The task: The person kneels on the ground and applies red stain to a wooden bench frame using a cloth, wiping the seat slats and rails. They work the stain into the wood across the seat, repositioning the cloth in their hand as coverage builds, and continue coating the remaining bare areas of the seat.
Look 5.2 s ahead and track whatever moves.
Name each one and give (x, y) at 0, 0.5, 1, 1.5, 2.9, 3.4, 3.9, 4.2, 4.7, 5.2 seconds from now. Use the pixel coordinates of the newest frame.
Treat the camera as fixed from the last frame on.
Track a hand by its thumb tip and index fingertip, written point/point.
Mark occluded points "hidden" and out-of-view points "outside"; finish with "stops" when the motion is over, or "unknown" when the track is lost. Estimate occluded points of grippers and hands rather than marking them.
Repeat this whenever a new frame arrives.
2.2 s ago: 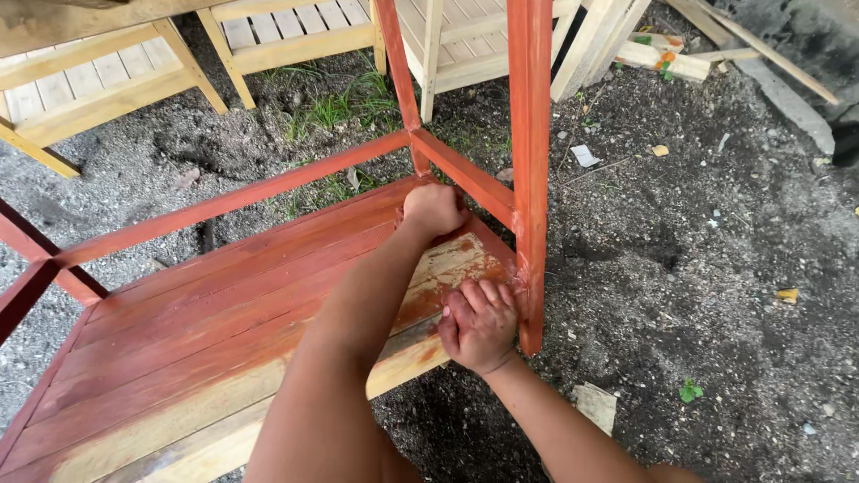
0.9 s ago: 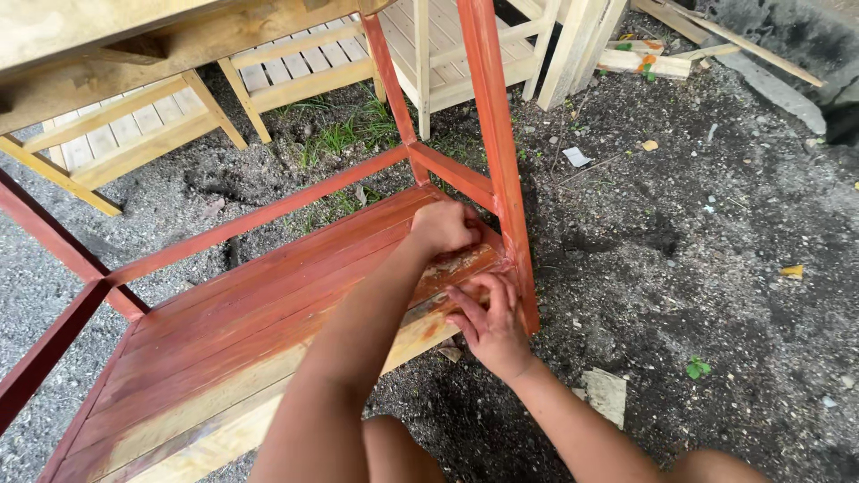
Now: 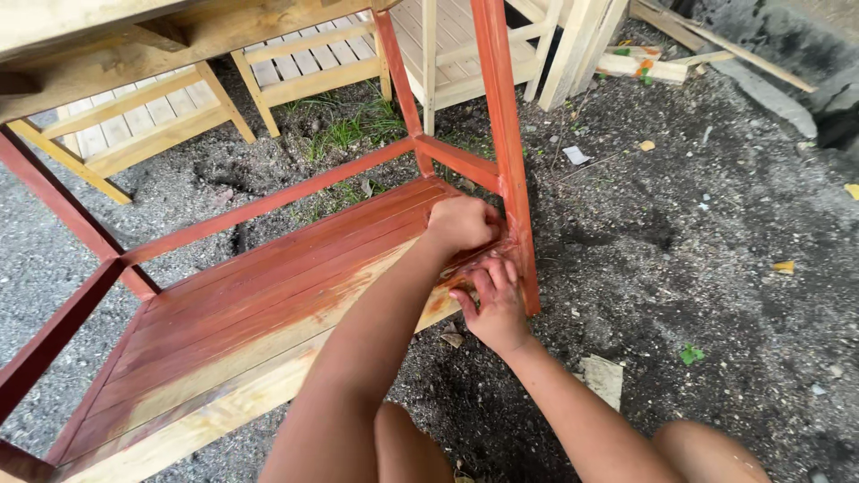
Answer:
red-stained cloth: (476, 239) (396, 280) (227, 320) (431, 228) (372, 236) (394, 227) (144, 350) (277, 295) (446, 224) (213, 332)
left hand: (489, 231)/(491, 226) (429, 272)/(424, 277) (250, 317)/(250, 313) (441, 225)/(441, 223) (395, 212)/(379, 208) (409, 199)/(406, 199) (153, 314)/(140, 317) (289, 270)/(284, 275) (473, 206)/(465, 200) (227, 329)/(218, 308)
right hand: (451, 291)/(466, 273) (460, 278)/(466, 274) (458, 240)/(459, 238) (461, 243)/(456, 237) (454, 241)/(452, 239) (455, 240)/(452, 240) (455, 239)/(452, 242) (454, 240)/(450, 243) (463, 237)/(464, 225) (467, 239)/(461, 223)

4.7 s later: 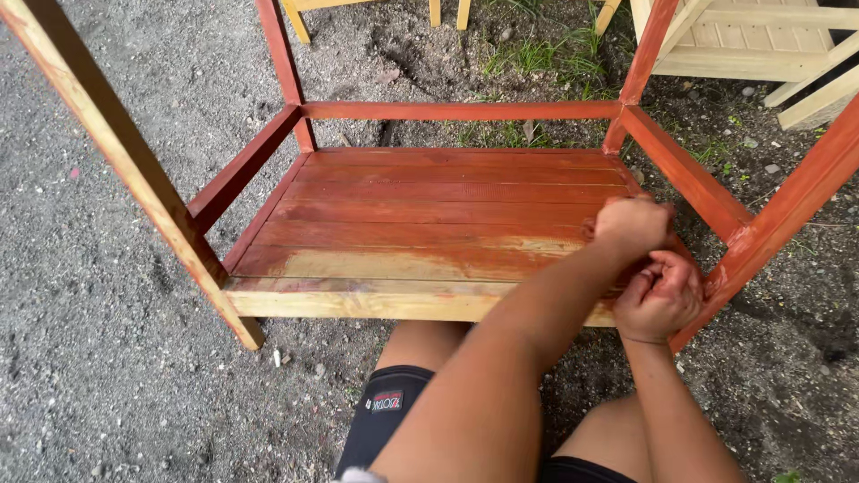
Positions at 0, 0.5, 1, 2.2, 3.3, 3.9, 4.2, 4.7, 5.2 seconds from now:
red-stained cloth: (620, 235) (358, 233) (437, 238) (621, 250) (620, 239) (342, 246) (499, 264) (616, 264) (517, 279)
left hand: (667, 235)/(658, 220) (371, 238)/(369, 211) (445, 249)/(454, 233) (642, 252)/(644, 232) (638, 228)/(632, 225) (373, 247)/(361, 229) (509, 273)/(514, 262) (673, 284)/(669, 270) (538, 300)/(536, 291)
right hand: (645, 270)/(653, 258) (647, 274)/(652, 254) (647, 273)/(661, 258) (653, 279)/(676, 265) (655, 284)/(675, 265) (656, 285)/(680, 266) (652, 289)/(674, 277) (581, 321)/(682, 311) (578, 317)/(675, 307)

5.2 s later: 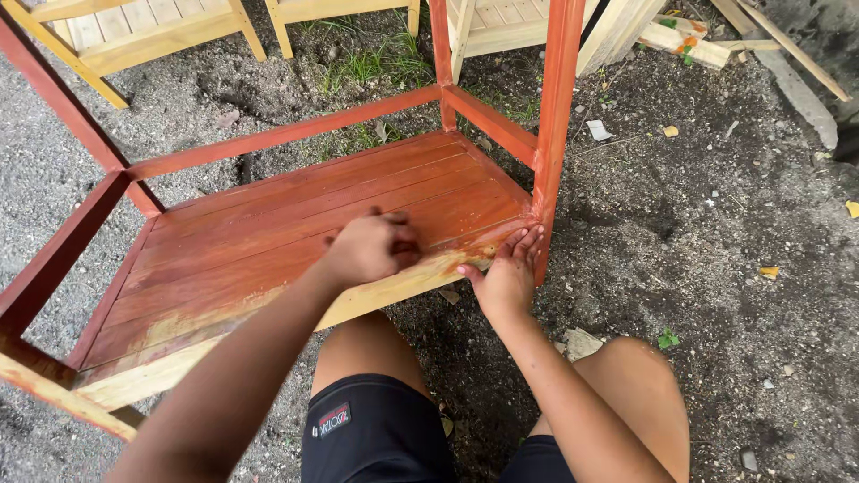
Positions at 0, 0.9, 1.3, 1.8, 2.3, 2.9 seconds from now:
red-stained cloth: (389, 250) (439, 204) (423, 215) (218, 314) (448, 226) (262, 292)
left hand: (412, 260)/(410, 254) (486, 206)/(481, 204) (468, 206)/(464, 203) (275, 271)/(264, 269) (496, 208)/(484, 206) (301, 269)/(294, 267)
right hand: (460, 267)/(526, 229) (462, 267)/(527, 230) (464, 264)/(526, 226) (435, 271)/(520, 221) (424, 260)/(496, 211) (421, 264)/(487, 225)

